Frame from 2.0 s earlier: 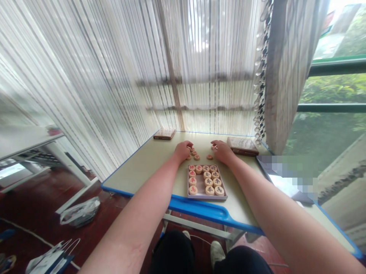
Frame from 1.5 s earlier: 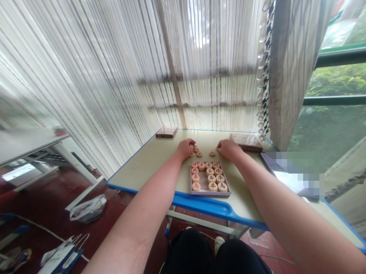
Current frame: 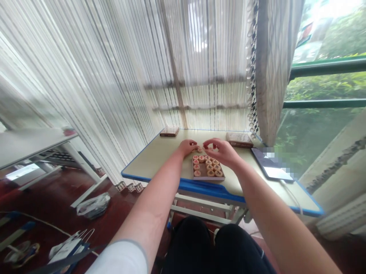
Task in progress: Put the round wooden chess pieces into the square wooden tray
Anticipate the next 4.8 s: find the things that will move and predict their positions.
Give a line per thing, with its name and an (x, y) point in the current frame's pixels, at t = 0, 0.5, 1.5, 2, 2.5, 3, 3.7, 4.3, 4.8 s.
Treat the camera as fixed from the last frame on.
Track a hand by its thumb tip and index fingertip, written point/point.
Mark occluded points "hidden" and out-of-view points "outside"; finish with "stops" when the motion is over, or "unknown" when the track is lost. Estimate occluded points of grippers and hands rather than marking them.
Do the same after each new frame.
round wooden chess piece: (205, 148) (203, 160) (202, 167) (202, 165) stops
round wooden chess piece: (195, 145) (195, 145) (195, 145) (195, 145) (195, 145) (195, 145) (195, 145) (195, 141) (204, 141)
left hand: (199, 146)/(197, 144) (190, 142)/(193, 140) (192, 142)/(195, 142) (192, 142)/(195, 142) (192, 142)/(195, 142) (192, 142)/(195, 142) (197, 145)/(197, 143) (198, 142)/(195, 138) (204, 142)/(204, 137)
right hand: (206, 148)/(203, 146) (206, 165)/(203, 163) (204, 170)/(205, 172) (204, 170)/(205, 172) (203, 166)/(202, 166) (204, 164)/(203, 165) (209, 149)/(208, 148) (212, 147)/(212, 145) (208, 146)/(206, 141)

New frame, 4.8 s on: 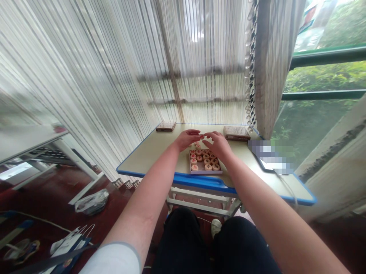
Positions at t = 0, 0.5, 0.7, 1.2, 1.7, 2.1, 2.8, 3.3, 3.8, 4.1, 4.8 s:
round wooden chess piece: (201, 136) (203, 138) (202, 148) (199, 157) stops
round wooden chess piece: (197, 144) (197, 144) (197, 144) (197, 144) (197, 144) (197, 144) (201, 139) (204, 139) (201, 166) (201, 166) (200, 169)
left hand: (201, 137)/(201, 133) (201, 136)/(201, 132) (189, 131)/(189, 130) (187, 134)/(188, 132) (190, 137)/(192, 135) (198, 144)/(197, 142) (202, 138)/(200, 138) (193, 130)/(192, 128) (188, 134)/(186, 131) stops
right hand: (205, 141)/(203, 136) (205, 140)/(205, 138) (203, 148)/(203, 145) (201, 158)/(201, 156) (201, 157)/(200, 154) (207, 147)/(204, 146) (204, 141)/(201, 137) (205, 141)/(204, 138) (205, 168)/(202, 164) (204, 169)/(201, 167) (203, 169)/(201, 170)

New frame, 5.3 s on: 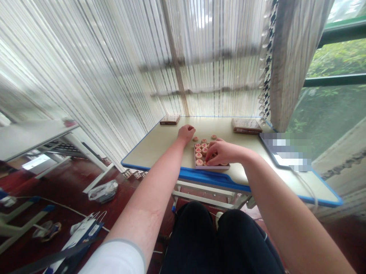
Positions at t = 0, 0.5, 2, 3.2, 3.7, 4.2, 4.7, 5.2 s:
round wooden chess piece: (214, 137) (214, 137) (216, 140) (221, 139) (221, 140) (205, 153) (205, 157) (205, 158)
left hand: (195, 130)/(194, 130) (195, 134)/(195, 135) (199, 137)/(198, 139) stops
right hand: (207, 165)/(208, 165) (206, 159)/(207, 160) (218, 139)/(218, 140) (221, 139)/(221, 138) (221, 139)/(221, 138) (208, 155)/(205, 151) (206, 160)/(204, 159) (208, 158)/(205, 160)

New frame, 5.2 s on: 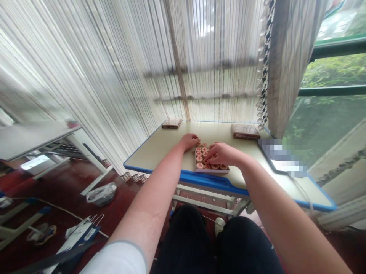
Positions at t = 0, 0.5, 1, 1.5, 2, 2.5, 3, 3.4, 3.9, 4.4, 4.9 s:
round wooden chess piece: (198, 143) (198, 143) (198, 143) (198, 143) (200, 143) (206, 138) (209, 145) (206, 158) stops
left hand: (200, 140)/(199, 141) (200, 140)/(199, 141) (200, 140)/(199, 141) (200, 141)/(199, 141) (200, 145)/(199, 141) (207, 139)/(206, 135) (200, 131)/(199, 135) (199, 134)/(196, 138) stops
right hand: (208, 161)/(206, 163) (209, 159)/(208, 163) (205, 161)/(208, 162) (204, 162)/(208, 162) (209, 147)/(210, 148) (207, 141)/(205, 133) (209, 146)/(208, 144) (207, 159)/(206, 156) (207, 162)/(207, 158) (207, 152)/(205, 151) (207, 148)/(205, 147)

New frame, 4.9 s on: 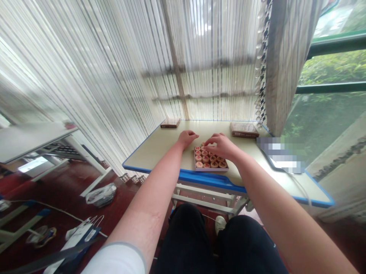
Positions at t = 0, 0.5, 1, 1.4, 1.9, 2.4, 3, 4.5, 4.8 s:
round wooden chess piece: (203, 144) (203, 142) (198, 140) (197, 139) (197, 139) (197, 140) (207, 135) (208, 145) (206, 157)
left hand: (199, 135)/(196, 137) (204, 142)/(204, 141) (198, 140)/(201, 134) (199, 141)/(202, 136) (200, 141)/(199, 137) (200, 140)/(199, 138) (206, 138)/(208, 134) (195, 130)/(193, 134) (195, 131)/(193, 134)
right hand: (206, 147)/(205, 146) (216, 139)/(213, 136) (215, 138)/(213, 133) (215, 138)/(212, 134) (205, 149)/(202, 148) (208, 144)/(205, 141) (209, 139)/(208, 134) (210, 145)/(210, 143) (210, 156)/(208, 152)

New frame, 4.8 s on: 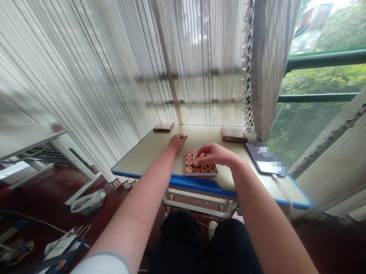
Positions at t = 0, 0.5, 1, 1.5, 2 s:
right hand: (199, 161)/(198, 157) (200, 170)/(198, 165) (200, 170)/(198, 166) (199, 171)/(199, 166) (202, 145)/(202, 144)

